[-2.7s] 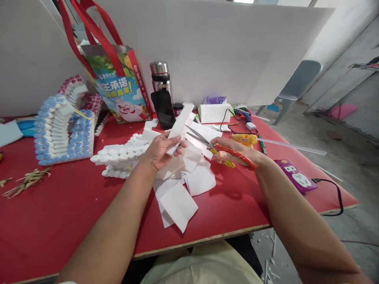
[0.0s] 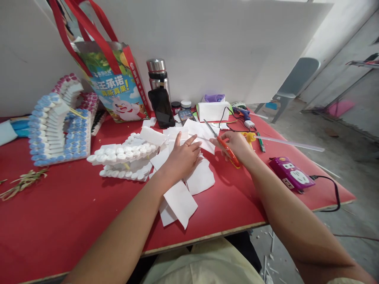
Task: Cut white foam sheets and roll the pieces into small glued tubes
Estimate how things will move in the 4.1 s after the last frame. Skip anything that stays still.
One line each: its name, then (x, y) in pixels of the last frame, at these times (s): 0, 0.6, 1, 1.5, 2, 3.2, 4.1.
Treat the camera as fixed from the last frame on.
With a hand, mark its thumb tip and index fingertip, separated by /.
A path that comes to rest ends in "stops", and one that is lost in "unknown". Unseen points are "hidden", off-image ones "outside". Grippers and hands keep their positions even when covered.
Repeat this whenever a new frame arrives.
red and yellow scissors: (223, 144) (221, 152) (217, 155) (223, 160) stops
white foam sheet: (192, 140) (190, 124) (180, 140) (192, 121) (199, 141) (202, 148) (204, 149)
left hand: (200, 156)/(203, 156) (185, 131)/(177, 109) (181, 128)/(178, 117) (182, 129)/(167, 119) (185, 135)/(184, 132) (178, 143)/(183, 142) (184, 144)/(187, 138)
right hand: (210, 143)/(219, 145) (218, 146)/(223, 152) (211, 148)/(218, 147) (198, 159)/(192, 141) (211, 135)/(209, 136) (217, 140)/(215, 140) (222, 127)/(211, 140)

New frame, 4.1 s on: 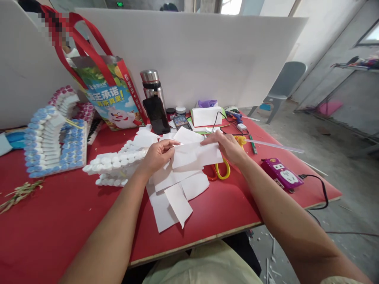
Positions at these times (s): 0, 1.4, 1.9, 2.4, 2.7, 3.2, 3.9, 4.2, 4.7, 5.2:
red and yellow scissors: (218, 167) (218, 167) (218, 167) (218, 167) (218, 167) (218, 167) (218, 167) (208, 158) (210, 147) (206, 158)
white foam sheet: (197, 155) (189, 145) (189, 145) (192, 148) (193, 156) (191, 160) (185, 153) (181, 149) (172, 139) (179, 141)
left hand: (178, 151)/(181, 144) (179, 141)/(179, 139) (178, 143)/(176, 151) (173, 152)/(178, 150) (176, 148)/(181, 157) (194, 165)/(193, 168) (191, 159)/(187, 162) (186, 152)/(182, 156) (177, 143)/(175, 146) (183, 144)/(181, 148)
right hand: (212, 133)/(203, 145) (199, 151)/(200, 147) (203, 146)/(203, 147) (212, 143)/(213, 141) (210, 144)/(212, 144) (205, 143)/(205, 145) (207, 151)/(215, 152) (211, 163)/(213, 153) (213, 142)/(213, 150) (205, 160)/(208, 161)

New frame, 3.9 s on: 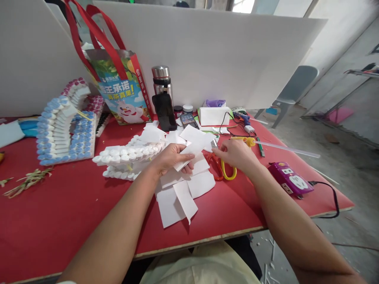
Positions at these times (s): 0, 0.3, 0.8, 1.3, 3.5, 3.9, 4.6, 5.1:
red and yellow scissors: (220, 161) (217, 156) (228, 142) (222, 153) hidden (223, 148) (211, 151) (215, 154)
white foam sheet: (193, 150) (189, 145) (180, 135) (187, 137) (192, 141) hidden hidden hidden
white foam sheet: hidden hidden hidden hidden (199, 136) (197, 116) (180, 130) (187, 134)
left hand: (199, 156)/(194, 159) (195, 149)/(189, 153) (185, 139)/(183, 142) (192, 140)/(189, 144) (205, 155)/(206, 158) (195, 124)/(193, 106) (163, 132)/(165, 123) (166, 132)/(169, 130)
right hand: (214, 149)/(222, 151) (217, 162)/(219, 152) (223, 140)/(222, 148) (214, 158)/(216, 159) unknown

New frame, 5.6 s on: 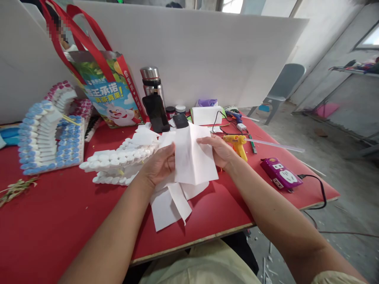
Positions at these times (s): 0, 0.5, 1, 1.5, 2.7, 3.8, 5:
white foam sheet: (194, 155) (186, 145) (188, 145) (190, 151) (186, 150) (184, 147) (188, 147)
left hand: (175, 141)/(185, 146) (174, 145)/(173, 138) (172, 146)/(174, 137) (167, 146)/(170, 144) (173, 145)/(169, 137) (164, 143)/(168, 137) (173, 149)/(174, 146)

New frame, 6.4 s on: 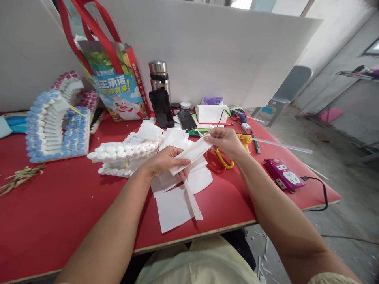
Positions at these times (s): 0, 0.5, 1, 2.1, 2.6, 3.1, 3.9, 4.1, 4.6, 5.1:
red and yellow scissors: (217, 157) (211, 152) (217, 145) (210, 149) (209, 149) (211, 148) (206, 138) stops
white foam sheet: (191, 154) (182, 140) (177, 133) (185, 137) (185, 137) (180, 149) (177, 145) (178, 147) (177, 141) (173, 141)
small folded white foam piece: (192, 201) (192, 201) (192, 201) (192, 201) (192, 201) (192, 201) (192, 201) (192, 201) (192, 201) (204, 176)
flat white foam piece: (174, 210) (174, 210) (174, 210) (174, 210) (174, 210) (174, 210) (174, 210) (174, 210) (174, 210) (177, 183)
left hand: (195, 163)/(191, 166) (186, 148)/(184, 150) (182, 141)/(181, 141) (189, 144)/(188, 145) (190, 145)/(187, 147) (188, 145)/(186, 148) (171, 129)/(182, 127) (172, 131)/(186, 130) (176, 134)/(188, 130) (169, 131)/(182, 129)
right hand: (202, 139)/(207, 140) (213, 154)/(213, 145) (212, 149)/(212, 144) (203, 159)/(202, 151) (201, 159)/(202, 152) (203, 157)/(205, 152) (199, 137)/(201, 130) (185, 143)/(186, 138) (182, 149)/(192, 155) (195, 168)/(198, 167)

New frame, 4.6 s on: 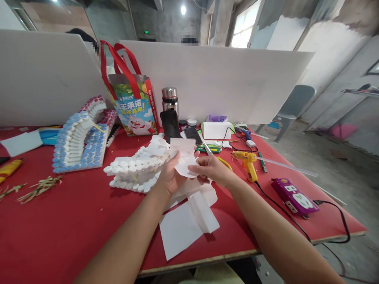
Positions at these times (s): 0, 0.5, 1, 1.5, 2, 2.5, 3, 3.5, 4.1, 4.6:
white foam sheet: (184, 158) (180, 157) (190, 164) (193, 170) (197, 175) (201, 176) (170, 148) (177, 152) (177, 157) (171, 152)
small folded white foam piece: (204, 213) (210, 195) (205, 177) (201, 177) (202, 174) (205, 175) (170, 146) (177, 150) (178, 155) (171, 150)
flat white foam piece: (179, 230) (184, 200) (202, 189) (199, 182) (201, 178) (203, 179) (171, 152) (178, 155) (177, 159) (171, 154)
left hand: (184, 151)/(194, 147) (178, 148)/(189, 146) (197, 161)/(200, 160) (194, 155)/(209, 166) (206, 176)/(210, 171) (205, 179)/(217, 167) (171, 151)/(179, 141) (178, 153)/(186, 145) (178, 161)/(184, 162) (174, 157)/(177, 152)
right hand: (189, 166)/(198, 172) (201, 186)/(204, 185) (207, 158)/(203, 157) (202, 158)/(200, 157) (203, 155)/(202, 150) (209, 150)/(208, 143) (196, 164)/(191, 164) (200, 156)/(198, 149) (184, 178)/(180, 172) (210, 149)/(212, 147)

